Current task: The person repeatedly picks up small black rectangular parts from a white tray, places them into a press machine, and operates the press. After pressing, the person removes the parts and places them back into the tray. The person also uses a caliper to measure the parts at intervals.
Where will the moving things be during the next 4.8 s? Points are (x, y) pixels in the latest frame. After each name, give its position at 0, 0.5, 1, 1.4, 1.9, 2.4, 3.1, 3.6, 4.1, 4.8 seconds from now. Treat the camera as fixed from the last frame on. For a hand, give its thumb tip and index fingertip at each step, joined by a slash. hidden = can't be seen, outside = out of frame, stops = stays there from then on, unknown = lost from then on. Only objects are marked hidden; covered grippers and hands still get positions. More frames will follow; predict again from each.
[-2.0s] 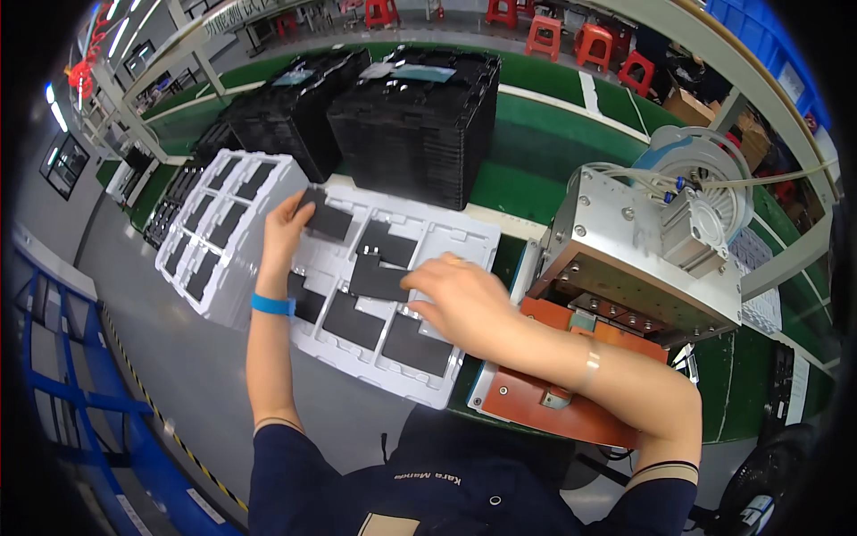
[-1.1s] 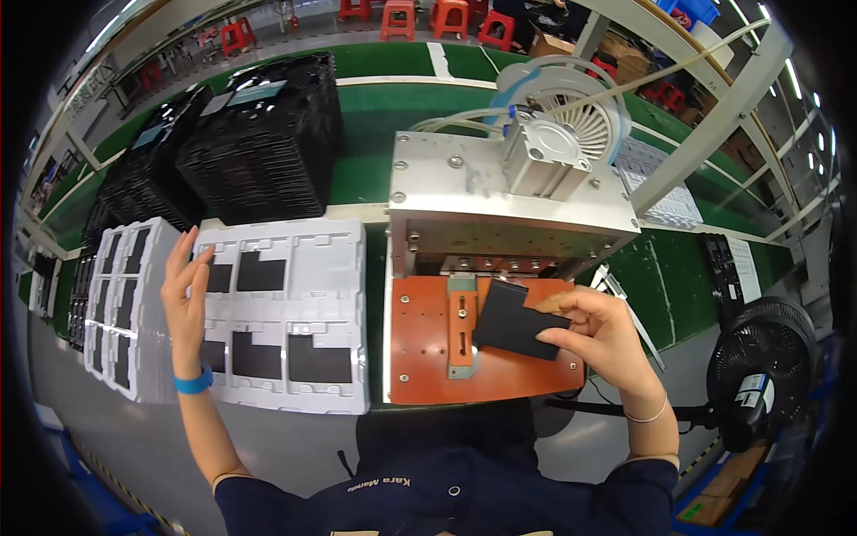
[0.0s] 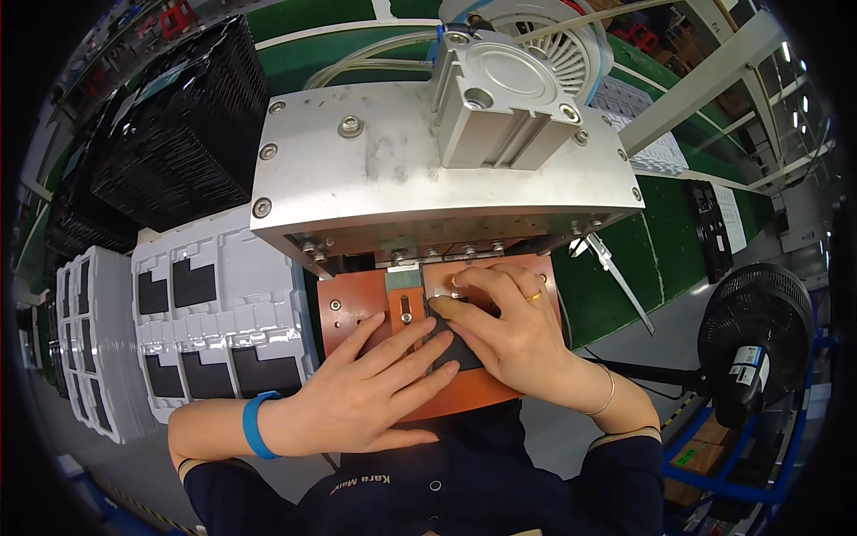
flat black notched part: (453, 348) (456, 324) (456, 312) (457, 320) (462, 329) (463, 328) (463, 327) (461, 328) (486, 318) (252, 271)
left hand: (432, 439)/(447, 367) (428, 443)/(445, 357) (428, 433)/(441, 352) (430, 435)/(443, 354) (433, 432)/(448, 353) (433, 430)/(447, 355) (433, 428)/(447, 353) (433, 426)/(446, 355) (437, 374)/(433, 317) (210, 289)/(191, 273)
right hand: (463, 322)/(444, 298) (480, 356)/(482, 320) (476, 346)/(478, 315) (475, 348)/(483, 323) (474, 350)/(489, 329) (475, 351)/(491, 329) (473, 351)/(491, 331) (474, 352)/(491, 332) (494, 341)/(522, 316) (334, 387)/(313, 361)

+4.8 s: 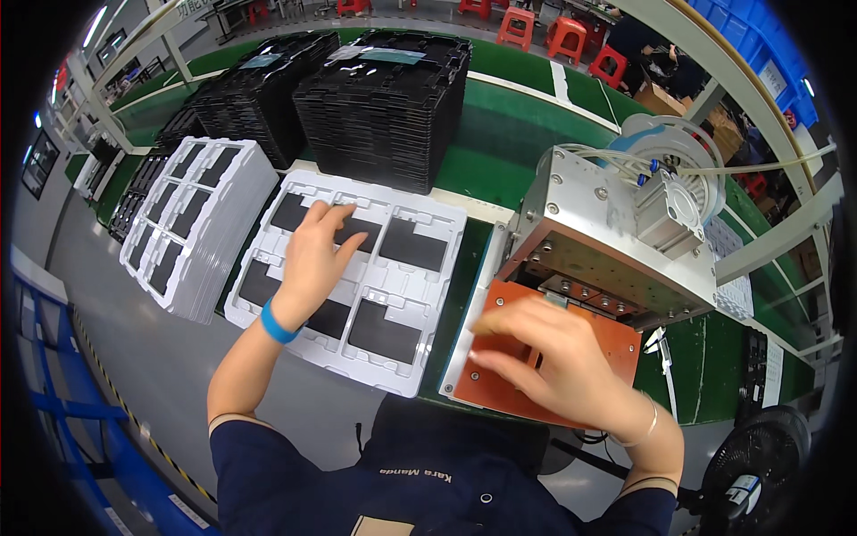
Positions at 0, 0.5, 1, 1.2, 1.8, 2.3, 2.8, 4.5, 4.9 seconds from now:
flat black notched part: (359, 233) (342, 225) (429, 247) (587, 363) (560, 383) (558, 387) (566, 363) stops
flat black notched part: (328, 318) (334, 326) (391, 298) (427, 294) (421, 280) stops
left hand: (363, 239)/(353, 217) (356, 303)/(339, 302) (418, 275)/(393, 276) (450, 263)/(432, 263) (506, 447)/(541, 399) (504, 444)/(539, 397) (505, 445)/(544, 385) (516, 427)/(550, 375) (515, 427)/(547, 378)
right hand: (481, 356)/(481, 328) (346, 243)/(367, 209) (471, 276)/(473, 244) (591, 376)/(599, 344) (569, 375)/(567, 349) (560, 370)/(560, 341) (561, 399)/(576, 372) (564, 388)/(584, 374) (564, 387)/(585, 375)

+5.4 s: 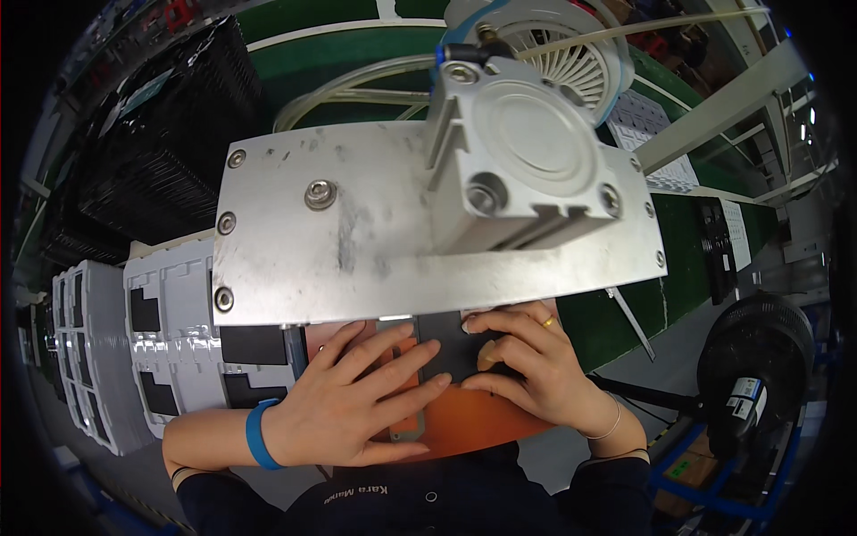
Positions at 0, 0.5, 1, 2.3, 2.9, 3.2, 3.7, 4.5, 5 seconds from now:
flat black notched part: (455, 348) (482, 360) (518, 378) (200, 294) (179, 305) stops
flat black notched part: (253, 344) (253, 344) (253, 344) (231, 359) (459, 391) (456, 398) (457, 399) (452, 347) (459, 365)
left hand: (426, 452)/(438, 387) (417, 420)/(423, 376) (439, 410)/(434, 395) (220, 344)/(199, 300) (417, 457)/(439, 411) (429, 468)/(451, 417) (426, 471)/(449, 418) (428, 461)/(439, 384) (426, 464)/(438, 391)
right hand: (470, 385)/(488, 365) (494, 374)/(509, 347) (530, 373)/(557, 352) (269, 364)/(262, 344) (474, 369)/(474, 360) (469, 381)/(448, 355) (461, 378)/(436, 356) (474, 383)/(479, 351) (474, 390)/(481, 360)

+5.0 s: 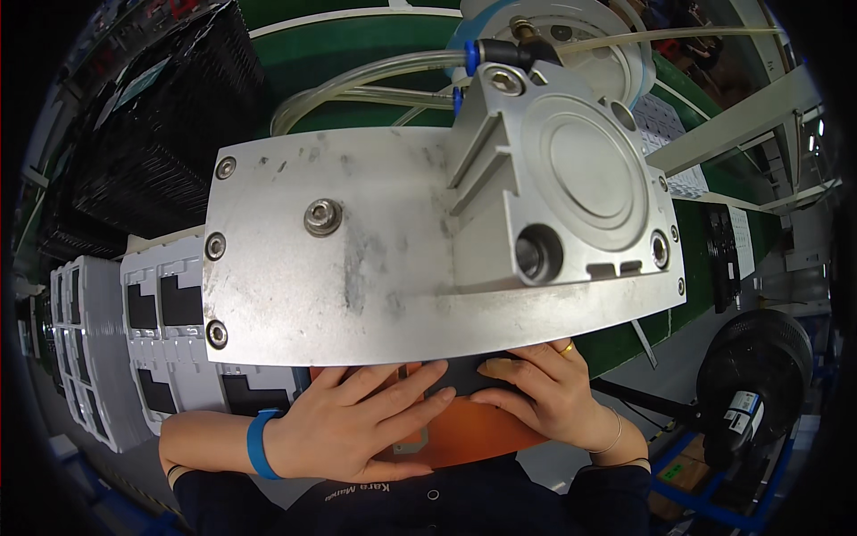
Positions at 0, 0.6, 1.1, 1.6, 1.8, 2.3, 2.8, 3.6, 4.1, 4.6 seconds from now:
flat black notched part: (465, 374) (466, 377) (464, 379) (463, 384) (463, 386) (464, 385) (463, 383) (478, 360) (216, 378) (200, 399)
flat black notched part: (252, 397) (252, 397) (252, 397) (252, 397) (252, 397) (252, 397) (252, 397) (252, 397) (252, 397) (262, 382)
left hand: (427, 471)/(442, 399) (427, 468)/(443, 398) (424, 470)/(442, 399) (424, 471)/(443, 399) (422, 471)/(441, 400) (422, 472)/(441, 401) (422, 468)/(443, 399) (421, 438)/(435, 385) (198, 389)/(187, 354) (172, 375)/(167, 379)
right hand: (478, 399)/(487, 370) (477, 399)/(488, 372) (477, 397)/(488, 374) (477, 398)/(488, 375) (475, 401)/(489, 374) (475, 403)/(490, 376) (477, 397)/(491, 374) (494, 392)/(512, 372) (340, 441)/(324, 413) (287, 397)/(288, 361)

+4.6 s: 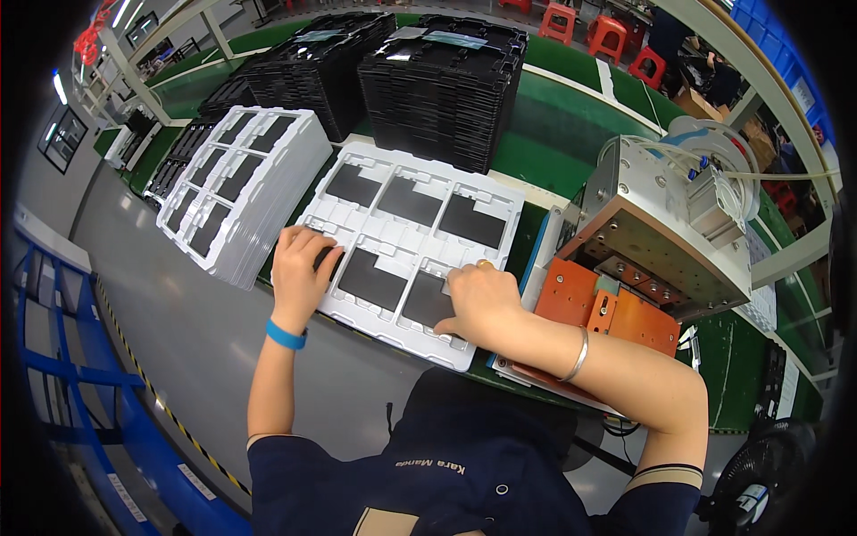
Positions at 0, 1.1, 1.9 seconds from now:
flat black notched part: (428, 301) (610, 357) (606, 359)
flat black notched part: (325, 261) (441, 237) (441, 237)
left hand: (339, 251)/(331, 250) (532, 329)/(541, 311) (549, 419)/(591, 374)
right hand: (440, 325)/(462, 297) (615, 348)/(619, 336) (611, 352)/(620, 324)

